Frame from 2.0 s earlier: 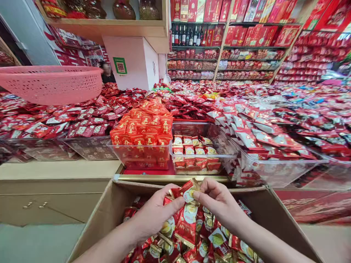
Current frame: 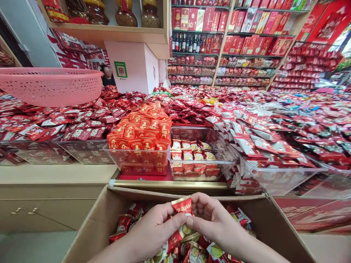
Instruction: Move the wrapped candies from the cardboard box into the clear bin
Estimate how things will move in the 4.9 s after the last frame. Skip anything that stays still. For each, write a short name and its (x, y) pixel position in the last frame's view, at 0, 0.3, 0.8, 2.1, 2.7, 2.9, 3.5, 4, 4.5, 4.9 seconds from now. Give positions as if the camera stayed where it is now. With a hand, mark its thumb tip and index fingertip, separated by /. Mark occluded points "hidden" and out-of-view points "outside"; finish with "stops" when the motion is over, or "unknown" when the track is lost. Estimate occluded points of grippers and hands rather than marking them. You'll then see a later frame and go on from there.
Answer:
red and gold durian candy: (183, 208) (198, 182) (179, 151) (182, 152) (180, 153) (180, 152) hidden hidden hidden hidden
red and gold durian candy: (175, 240) (177, 234) (170, 225) (172, 229) (173, 229) (173, 228) (173, 226) (173, 229) (172, 232) (173, 233)
left hand: (191, 217)/(200, 212) (184, 212)/(188, 224) (184, 229)/(185, 227) (184, 232)/(186, 232) (184, 233)/(186, 231) (183, 232)/(186, 230) (185, 231)/(186, 228) (185, 234)/(186, 232) (184, 237)/(186, 234) (184, 237)/(187, 235)
right hand: (187, 223)/(186, 212) (200, 184)/(201, 169) (178, 162)/(177, 153) (185, 161)/(186, 158) (185, 161)/(185, 158) (183, 161)/(183, 157) (181, 159)/(181, 159) (182, 158)/(183, 159) (190, 160)/(190, 158) (190, 161)/(191, 158)

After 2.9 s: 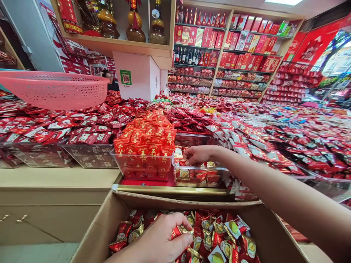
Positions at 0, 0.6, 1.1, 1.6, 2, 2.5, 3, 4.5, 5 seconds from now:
red and gold durian candy: (179, 232) (178, 231) (179, 234) (178, 236) (179, 238) (179, 239) (180, 242) (197, 160) hidden
left hand: (190, 236)/(191, 234) (191, 235)/(190, 233) (191, 238)/(191, 237) (190, 241)/(191, 239) (190, 242)/(192, 240) (190, 243)/(194, 243) (190, 248)/(193, 245) (176, 194)/(179, 195) (180, 203)/(181, 199)
right hand: (186, 167)/(187, 163) (185, 165)/(185, 165) (185, 164)/(187, 165) (193, 166)/(193, 164) (193, 167)/(194, 164) (190, 169)/(189, 168) (185, 171)/(187, 171) (201, 160)/(200, 160) (198, 169)/(194, 171)

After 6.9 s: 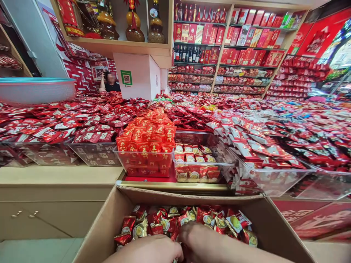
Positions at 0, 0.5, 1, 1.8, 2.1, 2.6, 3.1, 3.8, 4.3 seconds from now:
red and gold durian candy: hidden hidden (187, 211) (192, 206) (194, 218) (213, 144) (206, 155) (203, 153) hidden
left hand: outside (178, 247)/(183, 225) (199, 224)/(191, 194) (193, 215)/(188, 190) (191, 219)/(186, 188) (198, 216)/(201, 214) (201, 228)/(201, 221) (203, 240)/(202, 229) (201, 248)/(200, 232)
right hand: (189, 261)/(183, 253) (192, 260)/(190, 262) (193, 222)/(194, 212) (197, 211)/(200, 207) (202, 213)/(195, 190) (220, 145)/(216, 143) (212, 161)/(209, 162) (211, 165)/(208, 166) (211, 165)/(207, 165)

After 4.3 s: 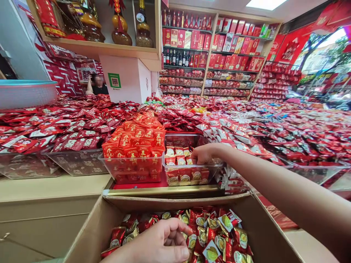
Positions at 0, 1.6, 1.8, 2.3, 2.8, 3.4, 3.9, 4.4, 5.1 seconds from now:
red and white candy packet with yellow fruit picture: hidden hidden (196, 234) (193, 235) (188, 234) (182, 214) (183, 213) (185, 149) hidden
left hand: (191, 255)/(191, 238) outside/(183, 248) (191, 245)/(190, 220) (195, 235)/(200, 233) (185, 218)/(183, 208) (175, 201)/(174, 195) (170, 196)/(174, 194) (162, 191)/(172, 192) (171, 201)/(178, 207)
right hand: (201, 167)/(197, 168) (207, 254)/(211, 256) (196, 232)/(199, 229) (196, 218)/(199, 222) (193, 237)/(197, 234) (195, 233)/(190, 208) (202, 232)/(191, 223) (195, 159)/(193, 158) (193, 146)/(194, 146)

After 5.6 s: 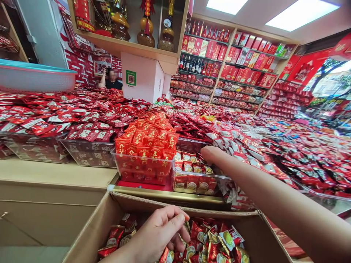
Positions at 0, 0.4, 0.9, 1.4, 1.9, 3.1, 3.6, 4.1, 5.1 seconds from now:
left hand: (184, 213)/(189, 222) (188, 215)/(188, 225) (189, 217)/(188, 226) (190, 220)/(189, 228) (191, 222)/(190, 231) unknown
right hand: (202, 160)/(203, 157) (201, 153)/(201, 152) (200, 166)/(197, 160) (196, 161)/(197, 157) (197, 166)/(195, 158) unknown

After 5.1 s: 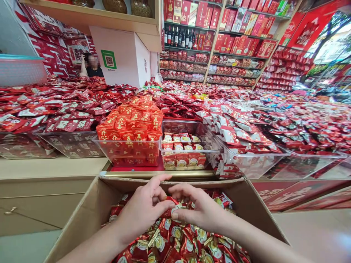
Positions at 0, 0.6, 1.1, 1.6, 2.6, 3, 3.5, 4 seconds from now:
red and gold durian candy: (173, 205) (198, 136) hidden hidden hidden hidden hidden hidden
red and gold durian candy: hidden hidden hidden hidden hidden (168, 199) (175, 192) (175, 191)
left hand: (172, 201)/(171, 178) (163, 186)/(165, 174) (165, 189)/(167, 179) (165, 190)/(168, 182) (169, 195)/(173, 194) (174, 201)/(175, 184) (169, 188)/(173, 180) (171, 190)/(172, 177)
right hand: (173, 218)/(168, 196) (204, 137)/(201, 136) (211, 145)/(205, 149) (209, 149)/(204, 153) (169, 228)/(166, 224) (172, 198)/(174, 195) (174, 195)/(177, 185) (180, 183)/(181, 189)

